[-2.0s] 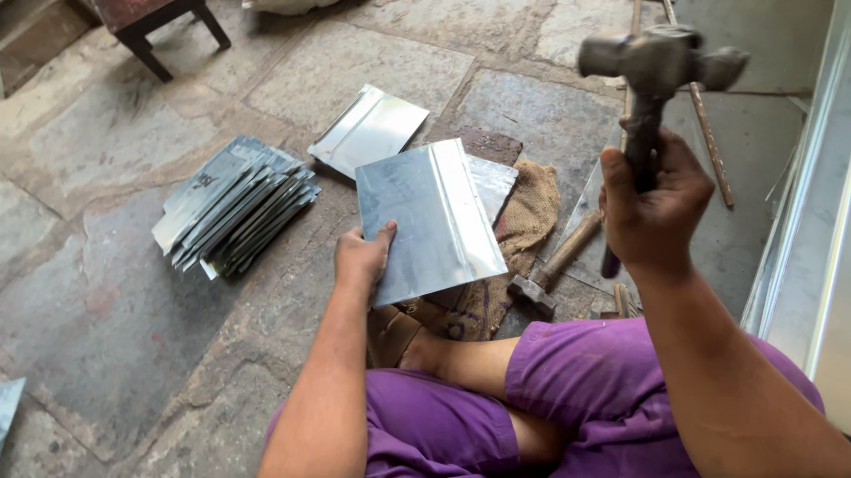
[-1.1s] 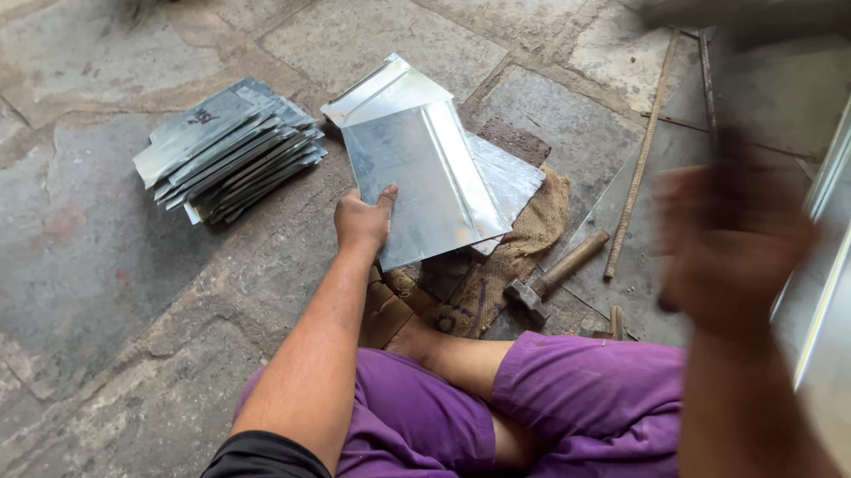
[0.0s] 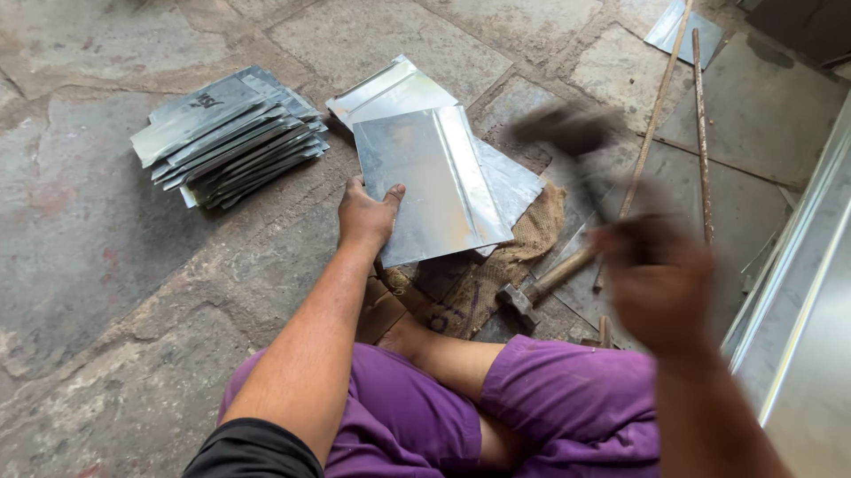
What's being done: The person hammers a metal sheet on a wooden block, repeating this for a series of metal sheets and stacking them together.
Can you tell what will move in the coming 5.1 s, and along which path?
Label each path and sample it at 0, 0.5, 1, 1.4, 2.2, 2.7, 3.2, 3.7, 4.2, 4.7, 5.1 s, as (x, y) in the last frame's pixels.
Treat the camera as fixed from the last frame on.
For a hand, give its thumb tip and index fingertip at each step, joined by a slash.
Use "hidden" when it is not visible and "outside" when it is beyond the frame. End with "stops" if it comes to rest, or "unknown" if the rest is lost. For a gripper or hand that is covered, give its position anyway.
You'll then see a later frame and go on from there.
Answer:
ball-peen hammer with dark handle: (585, 179) (552, 190) (526, 211) (747, 206) (548, 192) (515, 204) (520, 209) (516, 216) (514, 211) (552, 196) (850, 192)
shiny rectangular metal sheet with seam: (429, 185) (437, 189) (438, 190) (441, 192) (442, 198) (446, 201) (445, 201) (447, 202) (450, 208) stops
left hand: (401, 187)/(371, 181) (407, 190)/(379, 182) (408, 194)/(387, 185) (408, 193)/(385, 184) (408, 197)/(387, 188) (409, 197)/(395, 190) (407, 202)/(393, 195) (409, 198)/(393, 188) (411, 199)/(390, 191) (410, 203)/(396, 195) (409, 204)/(397, 196)
right hand: (598, 237)/(610, 201) (563, 239)/(571, 217) (547, 252)/(552, 238) (609, 248)/(606, 236) (569, 246)/(579, 217) (536, 250)/(548, 226) (541, 238)/(545, 207) (542, 239)/(545, 206) (543, 236)/(542, 205) (552, 233)/(552, 224) (707, 224)/(680, 229)

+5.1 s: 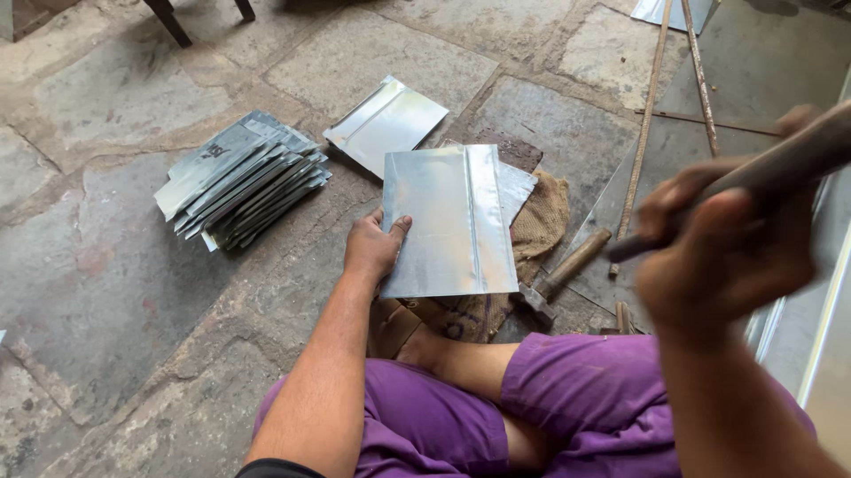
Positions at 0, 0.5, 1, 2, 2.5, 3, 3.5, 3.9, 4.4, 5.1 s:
ball-peen hammer with dark handle: (804, 153) (809, 142) (685, 92) (580, 104) (551, 125) (520, 155) (516, 170) (503, 175) (524, 139) (512, 179)
shiny rectangular metal sheet with seam: (447, 220) (446, 224) (445, 228) (442, 231) (442, 235) (441, 235) (441, 236) (438, 236) (442, 224) (423, 200)
left hand: (408, 219)/(396, 213) (406, 221)/(393, 213) (406, 224)/(392, 215) (403, 227)/(385, 215) (403, 229)/(386, 216) (403, 227)/(385, 214) (403, 228)/(383, 215) (402, 228)/(386, 214) (398, 217)/(387, 211) (379, 203)/(360, 209)
right hand: (673, 203)/(652, 210) (695, 187)/(681, 173) (622, 201)/(631, 163) (591, 183)/(609, 134) (568, 191)/(582, 151) (541, 205)/(550, 169) (532, 204)/(537, 177) (524, 193)/(527, 173) (543, 179)/(544, 159) (527, 223)/(527, 201)

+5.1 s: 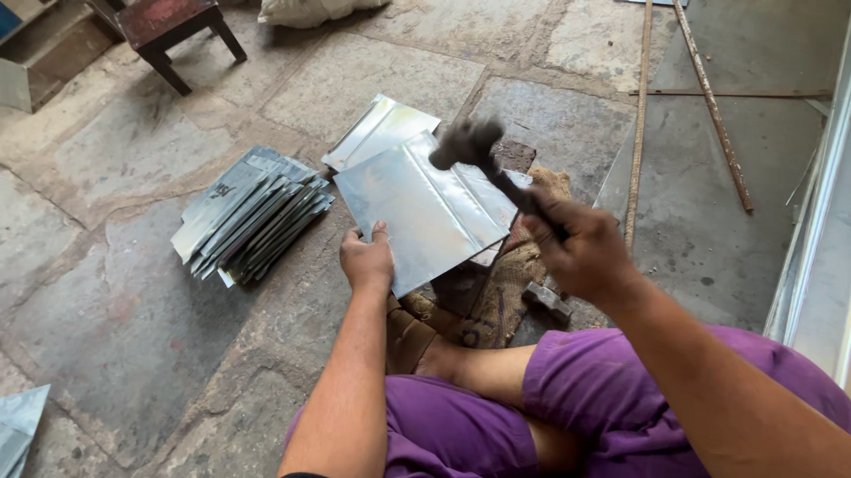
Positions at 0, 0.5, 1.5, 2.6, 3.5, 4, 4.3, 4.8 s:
ball-peen hammer with dark handle: (503, 183) (496, 229) (664, 93) (548, 181) (507, 215) (503, 203) (495, 186) (509, 210)
shiny rectangular metal sheet with seam: (423, 212) (397, 210) (418, 231) (408, 227) (417, 228) (421, 229) (418, 230) (409, 237)
left hand: (380, 222)/(364, 230) (367, 222)/(352, 230) (360, 237)/(380, 218) (367, 230)/(380, 211) (376, 235)/(389, 215) (380, 236)/(391, 217) (372, 234)/(391, 216) (352, 236)/(371, 222)
right hand: (523, 225)/(522, 203) (527, 256)/(526, 233) (661, 170)/(668, 144) (580, 236)/(579, 200) (531, 232)/(532, 200) (529, 223)/(527, 192) (519, 224)/(523, 191) (521, 226)/(522, 197)

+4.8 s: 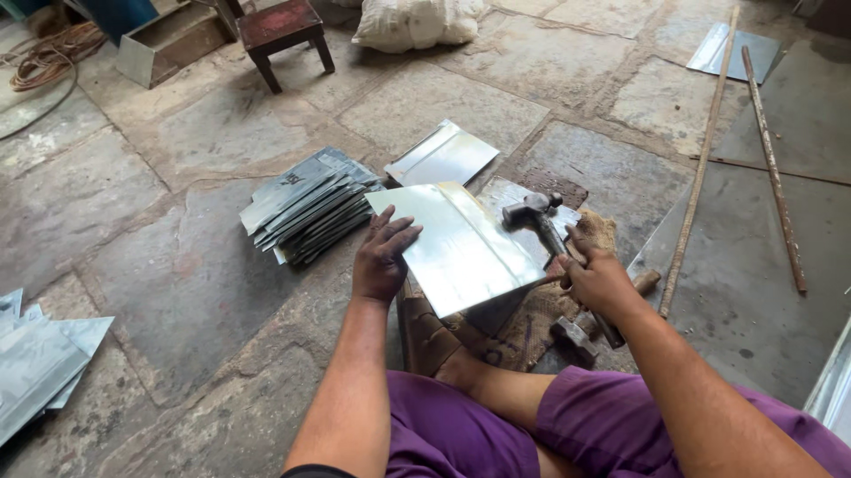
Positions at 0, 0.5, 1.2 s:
ball-peen hammer with dark handle: (552, 242) (740, 111) (554, 224)
shiny rectangular metal sheet with seam: (455, 246) (481, 262) (477, 262)
left hand: (405, 235)/(424, 226) (437, 266)/(451, 250) (430, 257)/(445, 249)
right hand: (561, 258)/(567, 232) (661, 190)/(700, 150) (579, 256)/(583, 238)

